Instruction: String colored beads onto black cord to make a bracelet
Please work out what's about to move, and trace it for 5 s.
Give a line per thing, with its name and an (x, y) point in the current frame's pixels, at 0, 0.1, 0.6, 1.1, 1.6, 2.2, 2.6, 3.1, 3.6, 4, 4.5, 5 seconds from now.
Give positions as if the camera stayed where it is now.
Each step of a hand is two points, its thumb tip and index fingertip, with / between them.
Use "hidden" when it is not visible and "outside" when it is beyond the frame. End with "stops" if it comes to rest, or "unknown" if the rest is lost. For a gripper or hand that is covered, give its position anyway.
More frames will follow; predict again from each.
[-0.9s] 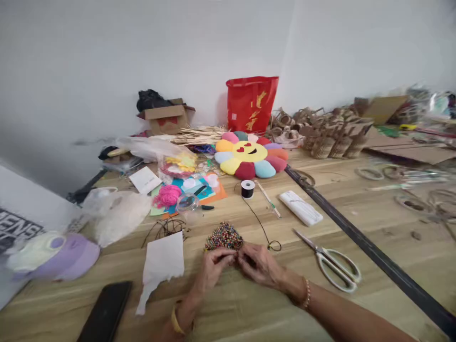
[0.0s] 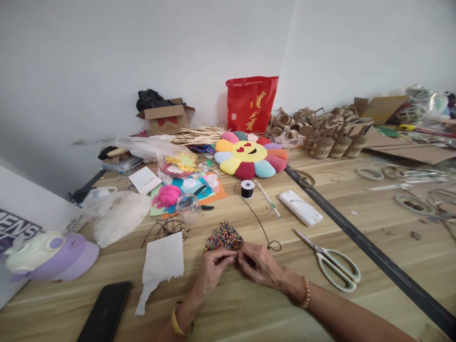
black cord strung with colored beads: (237, 259) (237, 259) (237, 261) (237, 262) (238, 263) (243, 264) (256, 269) (257, 270) (257, 270) (253, 269) (241, 266) (240, 265)
left hand: (234, 258)/(238, 256) (235, 259)/(238, 257) (236, 260)/(233, 259) (238, 260)/(236, 265) (236, 258)/(233, 264) (237, 266)/(237, 272) (236, 267)/(238, 273) (234, 266)/(235, 274) (233, 267)/(235, 272) (232, 264)/(236, 270) (231, 259)/(233, 260) (232, 261)/(232, 260)
right hand: (242, 260)/(241, 265) (242, 260)/(241, 265) (237, 262)/(239, 265) (237, 264)/(238, 263) (238, 265)/(241, 265) (240, 254)/(238, 256) (244, 244)/(245, 248) (251, 236)/(252, 234) (252, 236)/(252, 238) (243, 251)/(243, 255) (239, 260)/(238, 264) (239, 259)/(239, 264)

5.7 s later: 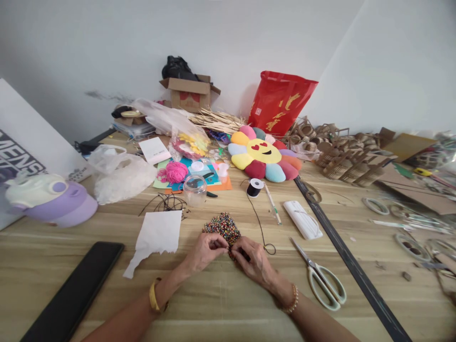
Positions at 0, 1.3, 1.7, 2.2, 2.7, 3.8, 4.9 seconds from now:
black cord strung with colored beads: (235, 257) (234, 257) (235, 257) (238, 257) (240, 258) (256, 266) (255, 263)
left hand: (228, 252)/(228, 251) (229, 254)/(228, 254) (229, 252)/(228, 254) (231, 248)/(228, 253) (233, 250)/(229, 256) (244, 269)/(249, 272) (239, 278)/(252, 284)
right hand: (234, 252)/(233, 256) (232, 255)/(233, 256) (233, 254)/(233, 256) (231, 260)/(234, 255) (234, 257)/(232, 254) (265, 219)/(266, 220) (272, 244)/(272, 250)

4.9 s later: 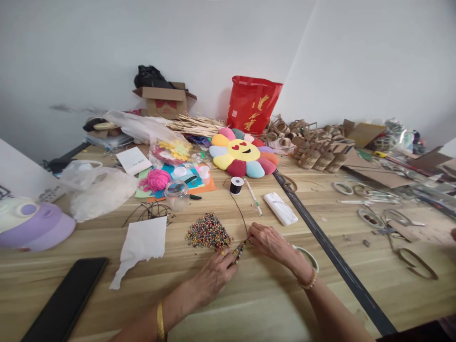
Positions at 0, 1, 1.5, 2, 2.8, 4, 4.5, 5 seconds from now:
black cord strung with colored beads: (239, 254) (215, 288) (213, 290) (211, 291) (209, 294) (211, 269) (211, 265) (215, 260)
left hand: (224, 270)/(236, 273) (220, 265)/(221, 267) (218, 260)/(218, 266) (215, 259)/(216, 265) (213, 254)/(210, 259) (197, 235)/(196, 241) (192, 233)/(192, 238) (192, 233)/(192, 238)
right hand: (252, 235)/(253, 240) (227, 257)/(228, 262) (228, 258)/(221, 250) (236, 251)/(235, 255) (231, 262)/(227, 267) (238, 261)/(237, 269) (239, 263)/(241, 271) unknown

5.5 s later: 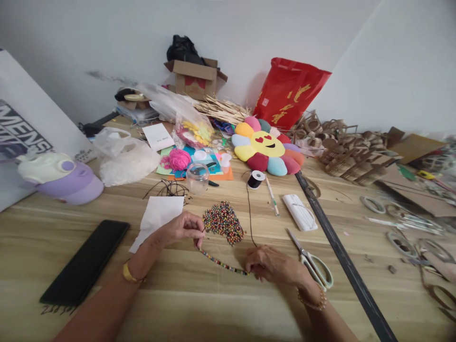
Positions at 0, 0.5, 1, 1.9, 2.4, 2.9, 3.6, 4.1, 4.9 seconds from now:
black cord strung with colored beads: (222, 264) (222, 263) (222, 274) (212, 273) (212, 273) (213, 274) (214, 274) (213, 273) (212, 279)
left hand: (204, 236)/(200, 239) (208, 234)/(203, 237) (213, 238)/(208, 243) (206, 249)/(210, 255) (207, 248)/(210, 256) stops
right hand: (256, 269)/(251, 279) (254, 267)/(252, 275) (242, 259)/(243, 269) (245, 257)/(245, 257) (230, 261)/(231, 267) unknown

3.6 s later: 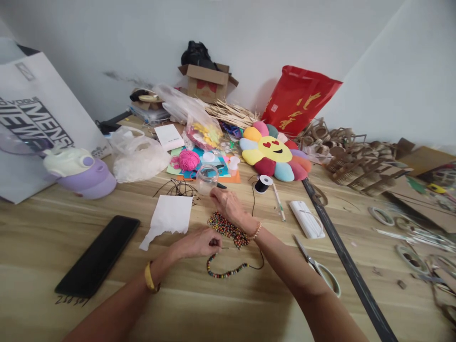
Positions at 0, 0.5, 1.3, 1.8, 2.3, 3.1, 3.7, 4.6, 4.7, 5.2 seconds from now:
left hand: (215, 249)/(218, 255) (217, 249)/(218, 254) (218, 248)/(220, 254) (223, 249)/(225, 255) (228, 251)/(229, 255) (229, 255)/(230, 255) (228, 254)/(229, 259) (223, 240)/(216, 245) (221, 240)/(215, 245) (222, 246)/(216, 252)
right hand: (215, 197)/(212, 198) (238, 229)/(235, 231) (239, 259)/(240, 265) (233, 252)/(230, 250) (237, 249)/(235, 253) (239, 252)/(236, 257) (238, 256)/(235, 256) (237, 256)/(237, 261) (237, 255)/(236, 260) (241, 256)/(241, 262)

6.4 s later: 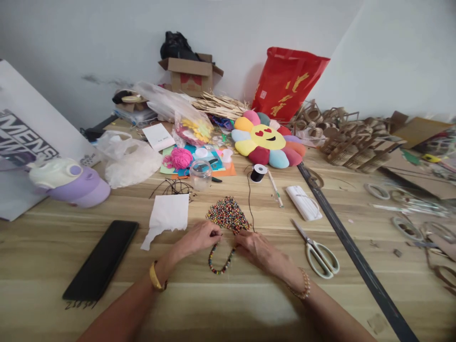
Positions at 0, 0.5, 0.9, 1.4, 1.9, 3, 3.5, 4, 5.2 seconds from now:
black cord strung with colored beads: (219, 272) (219, 272) (219, 272) (219, 272) (220, 272) (219, 273) (221, 271) (229, 258) (228, 272)
left hand: (219, 238)/(217, 245) (224, 241)/(223, 249) (228, 242)/(224, 249) (226, 243)/(226, 248) (227, 245)/(227, 249) (225, 244)/(225, 249) (224, 243)/(224, 246) (221, 271)/(224, 272) (220, 243)/(222, 246)
right hand: (243, 245)/(240, 252) (234, 243)/(230, 248) (231, 241)/(229, 243) (231, 240)/(231, 244) (232, 241)/(232, 245) (233, 242)/(231, 251) (234, 240)/(229, 246) (237, 239)/(233, 245) (231, 239)/(230, 243)

